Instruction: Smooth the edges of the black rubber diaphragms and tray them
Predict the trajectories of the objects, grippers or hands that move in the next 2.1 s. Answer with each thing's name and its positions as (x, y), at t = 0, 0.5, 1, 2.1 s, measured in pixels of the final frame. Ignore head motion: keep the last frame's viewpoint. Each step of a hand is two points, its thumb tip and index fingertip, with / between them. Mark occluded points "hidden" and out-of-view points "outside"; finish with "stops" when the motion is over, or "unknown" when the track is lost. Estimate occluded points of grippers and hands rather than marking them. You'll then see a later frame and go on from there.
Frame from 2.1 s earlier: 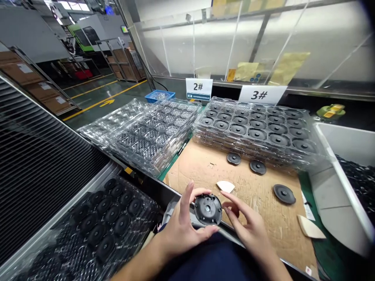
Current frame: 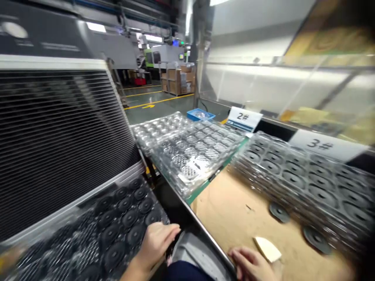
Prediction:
left hand: (176, 232)/(181, 228) (290, 216)/(298, 216) (291, 228)/(295, 230) (263, 187)/(281, 192)

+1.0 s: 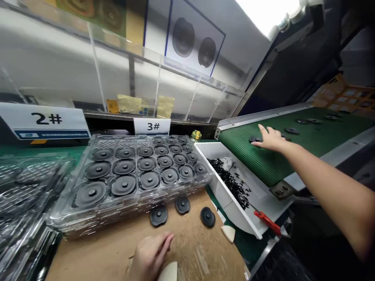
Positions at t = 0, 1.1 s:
left hand: (170, 242)/(173, 238) (134, 216)/(149, 206)

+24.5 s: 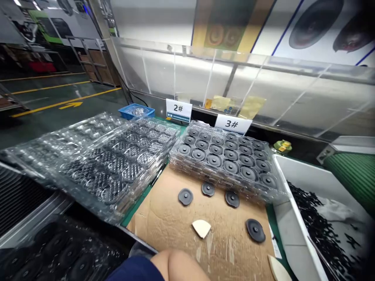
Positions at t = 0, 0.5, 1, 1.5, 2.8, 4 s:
black rubber diaphragm: hidden hidden outside outside (184, 211) (207, 249)
cream wedge-shaped smoothing pad: (202, 228) (202, 228) (202, 228) (202, 228) (200, 226) (211, 239)

